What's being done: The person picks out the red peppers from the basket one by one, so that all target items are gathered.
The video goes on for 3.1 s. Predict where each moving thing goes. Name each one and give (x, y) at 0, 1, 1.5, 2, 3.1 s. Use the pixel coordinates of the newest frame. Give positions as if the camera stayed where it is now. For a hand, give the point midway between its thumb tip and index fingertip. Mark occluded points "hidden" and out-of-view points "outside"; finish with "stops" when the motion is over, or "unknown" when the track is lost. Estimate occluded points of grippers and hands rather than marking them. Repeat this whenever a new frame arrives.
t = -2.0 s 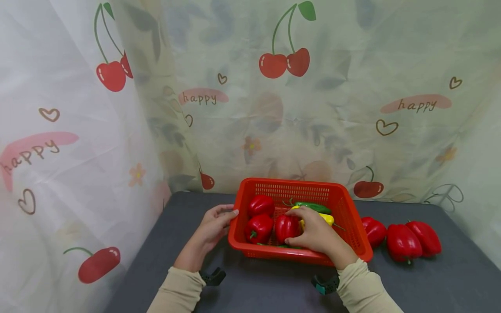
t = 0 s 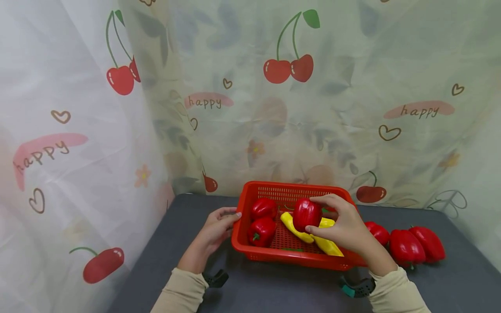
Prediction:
red bell pepper: (307, 215) (339, 214) (359, 216) (383, 221) (432, 249)
right hand: (306, 212) (339, 212) (360, 214) (384, 217) (434, 238)

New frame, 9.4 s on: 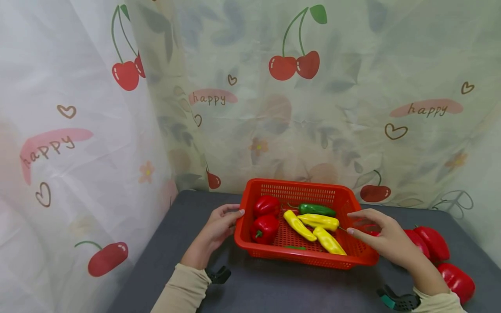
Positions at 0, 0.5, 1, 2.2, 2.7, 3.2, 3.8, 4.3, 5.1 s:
right hand: (344, 220) (320, 217) (307, 215) (273, 215) (266, 215) (266, 216) (266, 220) stops

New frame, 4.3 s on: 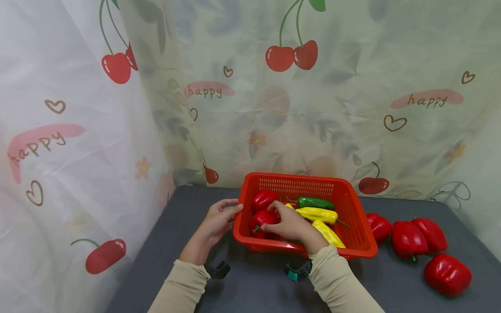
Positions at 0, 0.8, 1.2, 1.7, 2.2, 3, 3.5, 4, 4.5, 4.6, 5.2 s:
red bell pepper with green stem: (263, 223) (263, 224) (264, 223) (264, 222) (265, 219) (265, 213) (269, 209) (273, 209) (280, 209) (281, 209) (292, 209)
right hand: (265, 217) (264, 217) (264, 215) (264, 214) (264, 212) (264, 208) (267, 207) (273, 205) (278, 204) (279, 204) (290, 203)

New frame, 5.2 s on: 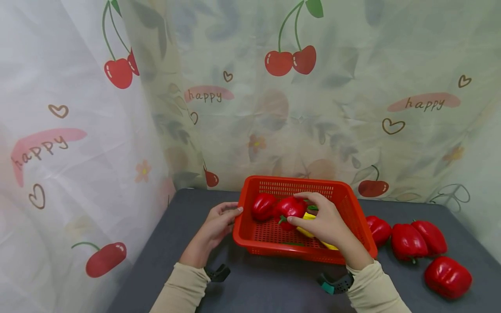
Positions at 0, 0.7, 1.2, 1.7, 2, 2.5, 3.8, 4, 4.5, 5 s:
red bell pepper with green stem: (291, 211) (304, 211) (319, 209) (332, 209) (342, 210) (356, 213) (402, 231) (406, 236) (406, 243) (400, 250)
right hand: (290, 206) (304, 203) (320, 200) (333, 201) (342, 202) (355, 205) (398, 220) (401, 224) (403, 232) (398, 238)

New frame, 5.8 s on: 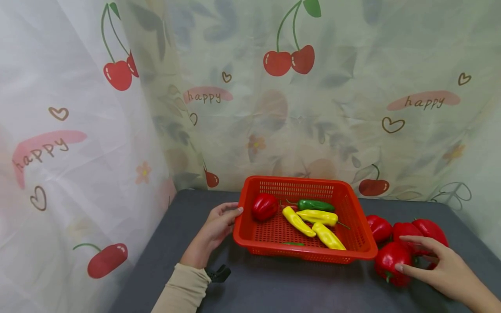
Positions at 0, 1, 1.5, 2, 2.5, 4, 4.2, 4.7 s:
red bell pepper with green stem: (395, 263) (394, 275) (394, 275) (394, 275) (394, 275) (394, 275) (394, 275) hidden
right hand: (393, 245) (393, 239) (385, 234) (372, 225) (357, 210) (313, 191) (308, 190) (289, 191)

